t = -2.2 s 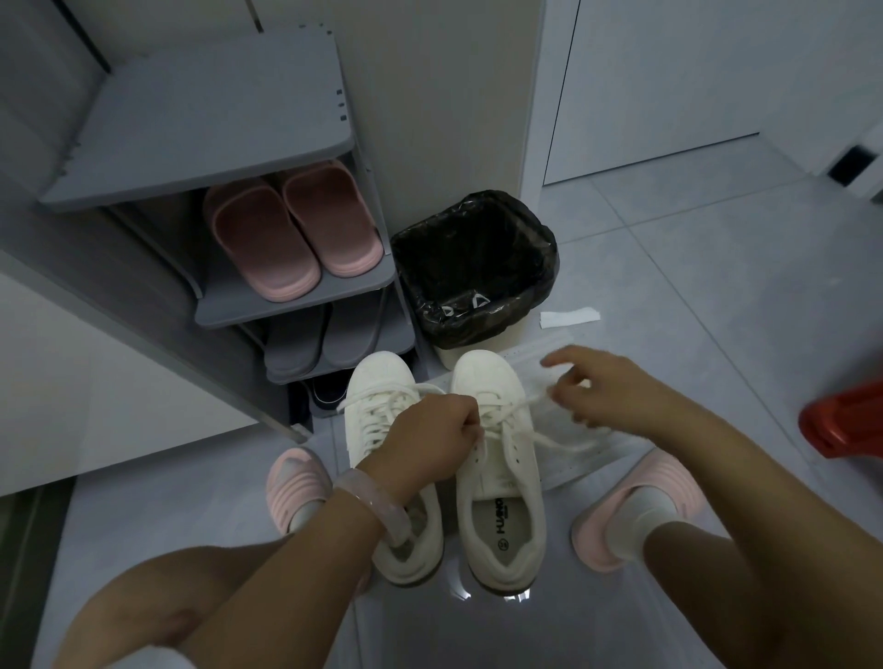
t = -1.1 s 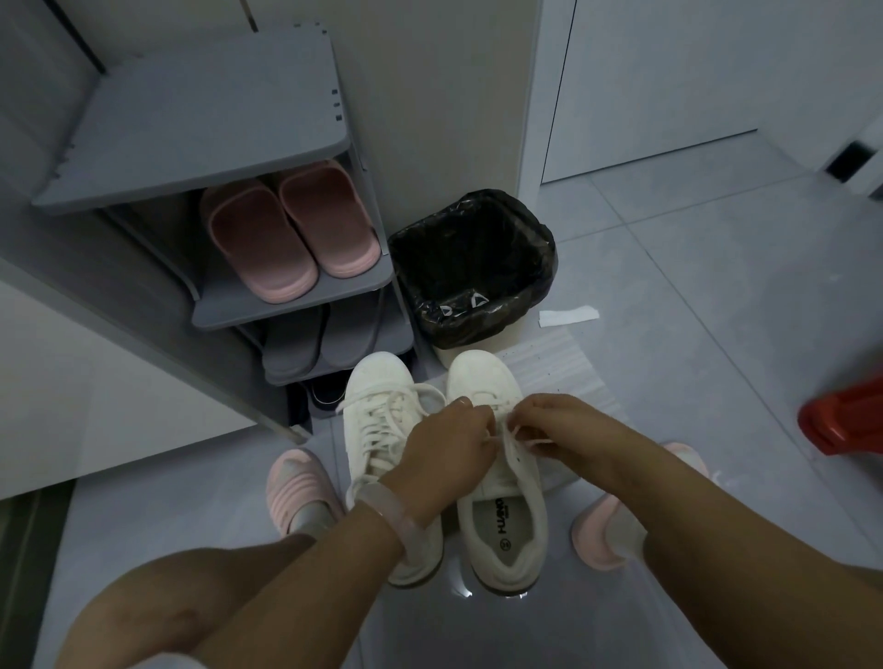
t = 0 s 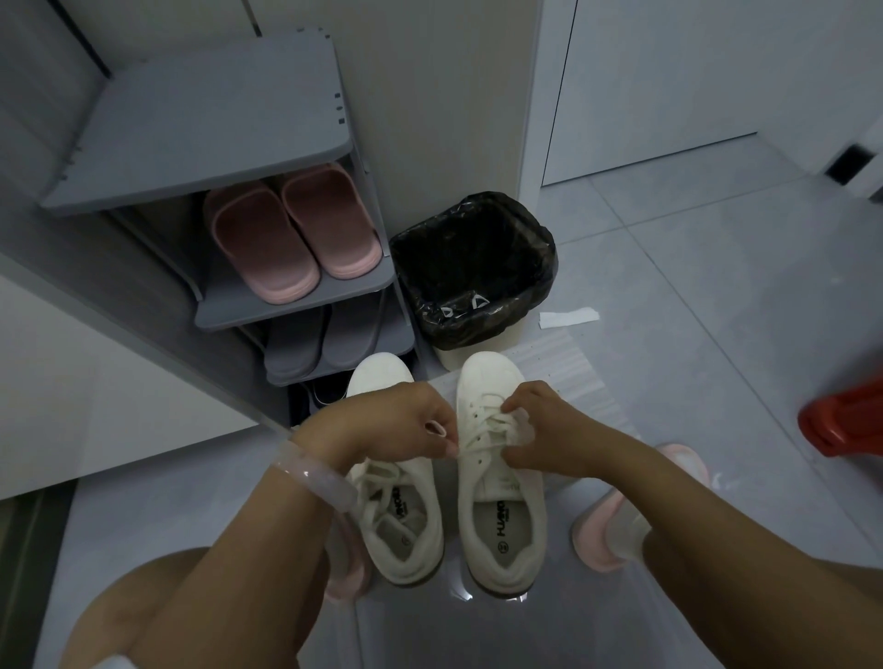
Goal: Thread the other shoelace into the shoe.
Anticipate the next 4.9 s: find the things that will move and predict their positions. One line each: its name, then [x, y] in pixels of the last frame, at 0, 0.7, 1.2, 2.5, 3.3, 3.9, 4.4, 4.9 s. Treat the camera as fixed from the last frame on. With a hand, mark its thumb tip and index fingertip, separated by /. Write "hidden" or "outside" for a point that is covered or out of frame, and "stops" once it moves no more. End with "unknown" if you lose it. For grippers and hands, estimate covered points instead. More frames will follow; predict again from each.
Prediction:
white shoelace: [479, 430] [551, 422] [538, 362] [504, 405] [503, 413] [542, 414] [497, 427] [499, 423]
left hand: [460, 448]/[461, 453] [464, 435]/[462, 436] [444, 373]/[450, 390] [476, 422]/[468, 427] [493, 436]/[473, 425] [493, 435]/[490, 429] [417, 371]/[412, 386] [459, 418]/[461, 411]
right hand: [495, 455]/[495, 403] [591, 380]/[600, 371] [557, 315]/[548, 311] [528, 385]/[514, 385] [483, 435]/[479, 441] [564, 350]/[557, 359] [575, 474]/[578, 481] [495, 439]/[516, 440]

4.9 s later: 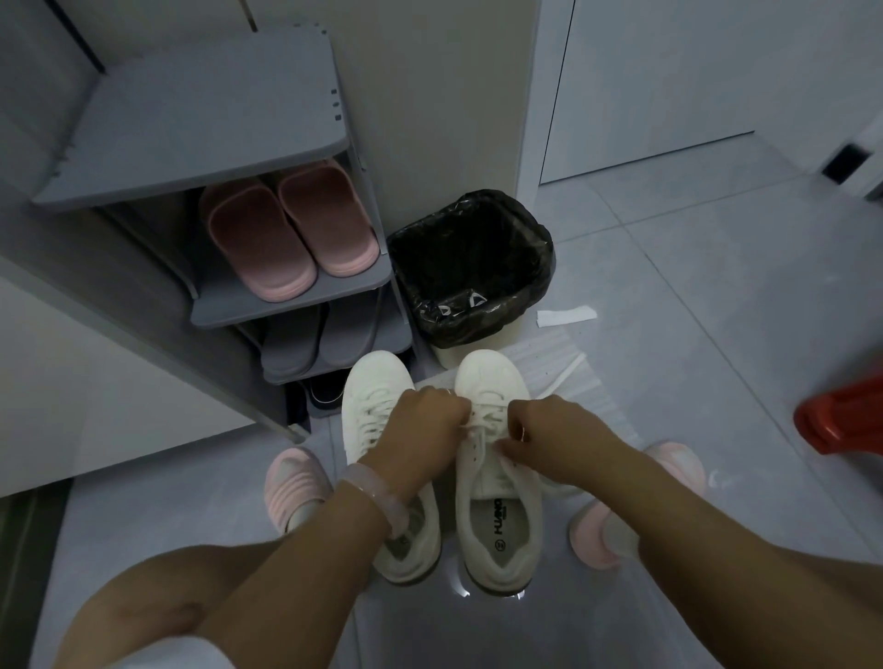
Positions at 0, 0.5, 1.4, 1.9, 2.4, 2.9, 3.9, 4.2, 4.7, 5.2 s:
white shoelace: [497, 421] [497, 419] [548, 386] [562, 377] [458, 422] [501, 412] [495, 403] [496, 403] [494, 402] [468, 391]
left hand: [456, 416]/[458, 410] [487, 449]/[459, 470] [523, 419]/[513, 416] [521, 402]/[521, 408] [366, 385]/[343, 398] [491, 440]/[501, 445] [510, 426]/[514, 433] [501, 433]/[508, 440] [500, 428]/[497, 436] [394, 291]/[396, 296]
right hand: [492, 437]/[513, 438] [502, 424]/[525, 423] [588, 302]/[581, 276] [590, 304]/[580, 285] [550, 368]/[535, 380] [524, 429]/[519, 435] [525, 416]/[524, 419] [527, 429]/[524, 431] [517, 427]/[523, 436] [492, 435]/[487, 406]

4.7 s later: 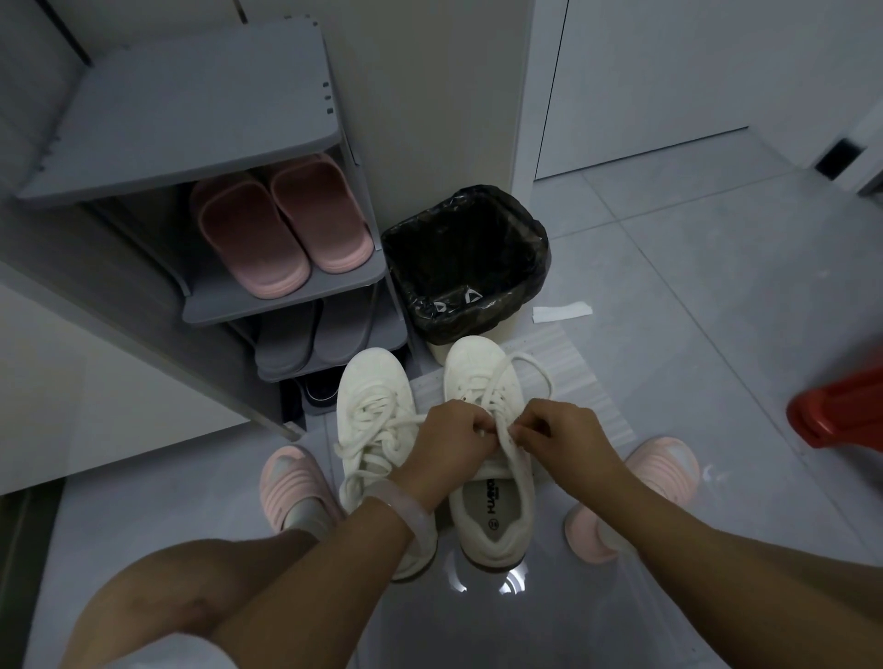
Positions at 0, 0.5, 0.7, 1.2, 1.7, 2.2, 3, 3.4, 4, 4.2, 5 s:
white shoelace: [490, 399] [463, 388] [441, 399] [503, 394] [491, 409] [475, 421] [489, 404] [490, 402] [480, 442] [477, 447] [475, 404]
left hand: [495, 425]/[492, 433] [387, 288]/[390, 292] [356, 276]/[359, 281] [489, 426]/[492, 419] [487, 410]/[489, 419] [476, 404]/[456, 423] [495, 423]/[489, 423] [497, 420]/[499, 429] [482, 474]/[492, 477] [494, 441]/[498, 452] [476, 386]/[473, 379]
right hand: [513, 423]/[519, 432] [488, 432]/[482, 403] [505, 405]/[499, 391] [528, 358]/[516, 370] [485, 445]/[479, 391] [504, 413]/[512, 419] [501, 401]/[506, 419] [497, 419]/[493, 374] [487, 453]/[482, 384] [470, 457]/[469, 395] [455, 430]/[440, 401]

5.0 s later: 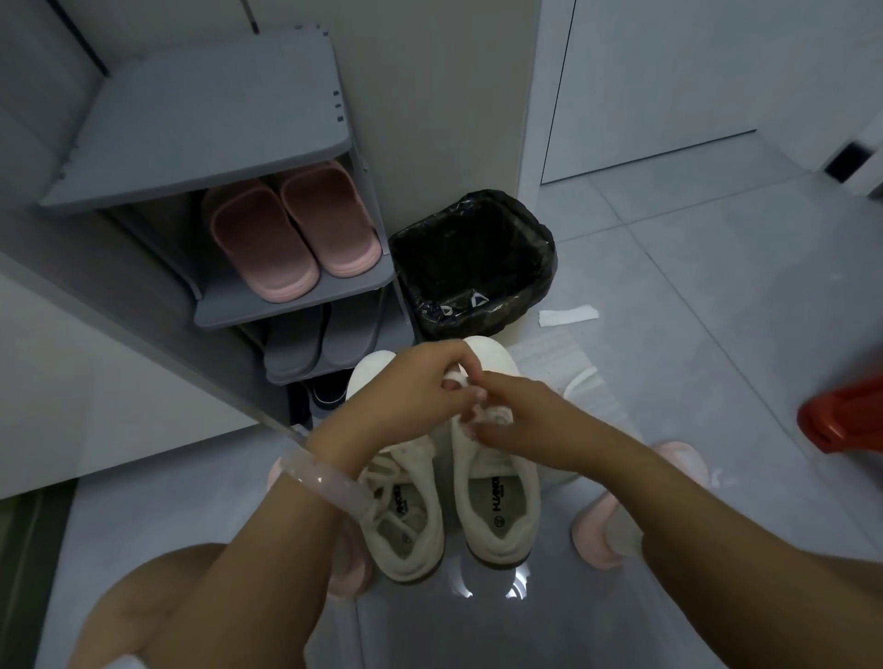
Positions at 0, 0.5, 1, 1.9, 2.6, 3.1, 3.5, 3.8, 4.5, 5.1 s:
white shoelace: [483, 407] [514, 373] [523, 365] [507, 387] [506, 396] [562, 388] [498, 415] [487, 418] [503, 415] [549, 378]
left hand: [483, 389]/[480, 382] [439, 412]/[434, 437] [435, 441]/[429, 463] [469, 416]/[454, 426] [488, 420]/[462, 423] [480, 420]/[473, 413] [476, 373]/[472, 399] [421, 389]/[413, 398] [480, 440]/[458, 469] [493, 431]/[473, 430]
right hand: [463, 432]/[447, 404] [545, 306]/[540, 265] [596, 285]/[606, 249] [492, 423]/[484, 428] [473, 423]/[473, 428] [701, 268]/[712, 254] [499, 445]/[516, 439] [520, 426]/[542, 456] [528, 395]/[536, 423] [616, 292]/[606, 324]

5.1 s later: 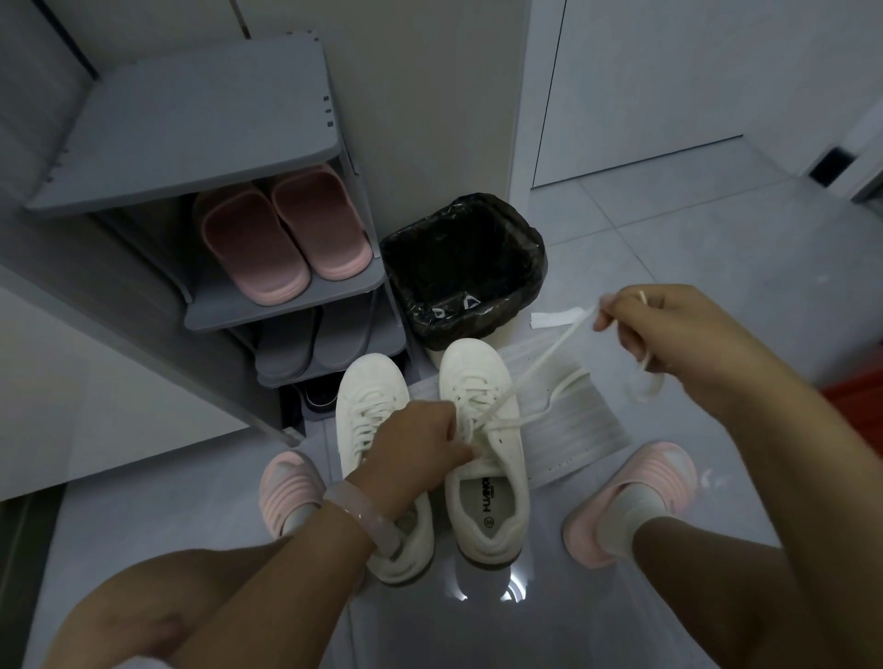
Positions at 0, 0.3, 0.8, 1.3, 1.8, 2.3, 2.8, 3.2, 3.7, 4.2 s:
white shoelace: [535, 379] [538, 376] [556, 388] [455, 428] [477, 408] [473, 396] [474, 400] [476, 400] [464, 413] [482, 401]
left hand: [482, 433]/[462, 432] [508, 417]/[503, 409] [517, 392]/[517, 404] [365, 379]/[356, 386] [469, 442]/[476, 435] [487, 429]/[500, 423] [496, 426]/[497, 429] [458, 375]/[473, 388] [452, 394]/[455, 386] [486, 424]/[485, 417]
right hand: [600, 295]/[590, 326] [571, 288]/[543, 308] [655, 301]/[635, 273] [519, 436]/[518, 449] [494, 438]/[485, 428] [505, 415]/[511, 416] [505, 418]/[509, 424] [489, 433]/[478, 402] [497, 410]/[512, 431] [505, 388]/[493, 391]

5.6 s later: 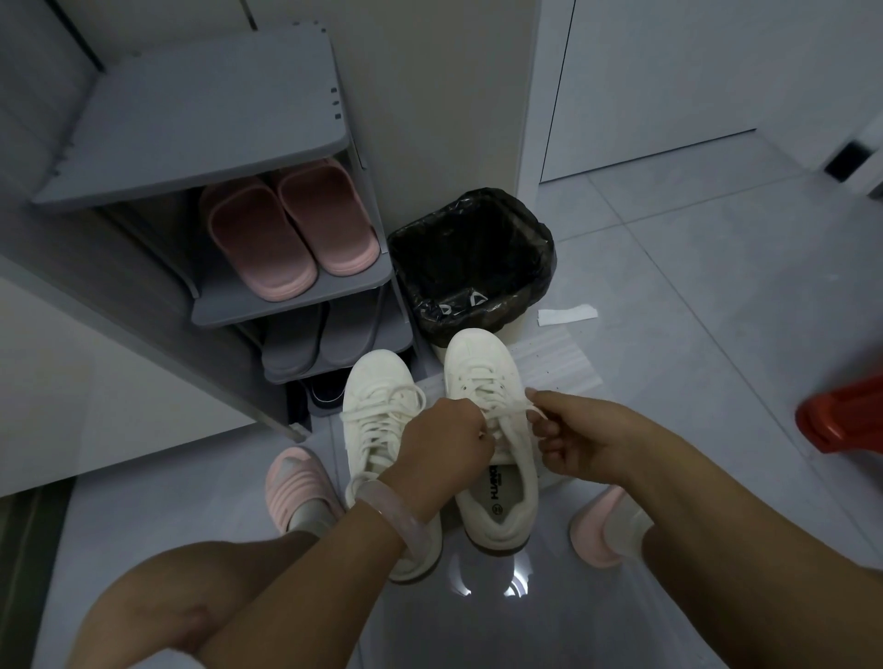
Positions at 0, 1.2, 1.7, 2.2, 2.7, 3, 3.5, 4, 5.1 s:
white shoelace: [494, 404] [483, 423] [483, 404] [539, 430] [490, 398] [486, 375] [509, 377] [500, 411] [511, 396]
left hand: [489, 424]/[476, 437] [495, 459]/[500, 465] [493, 378]/[504, 367] [462, 435]/[457, 424] [438, 375]/[448, 378] [413, 395]/[412, 417] [438, 399]/[435, 420] [459, 419]/[457, 416] [481, 424]/[464, 427]
right hand: [516, 395]/[523, 416] [490, 445]/[481, 391] [471, 411]/[469, 423] [595, 391]/[616, 398] [484, 365]/[480, 367] [527, 316]/[509, 335] [550, 291]/[497, 301] [528, 391]/[509, 373] [474, 426]/[472, 425]

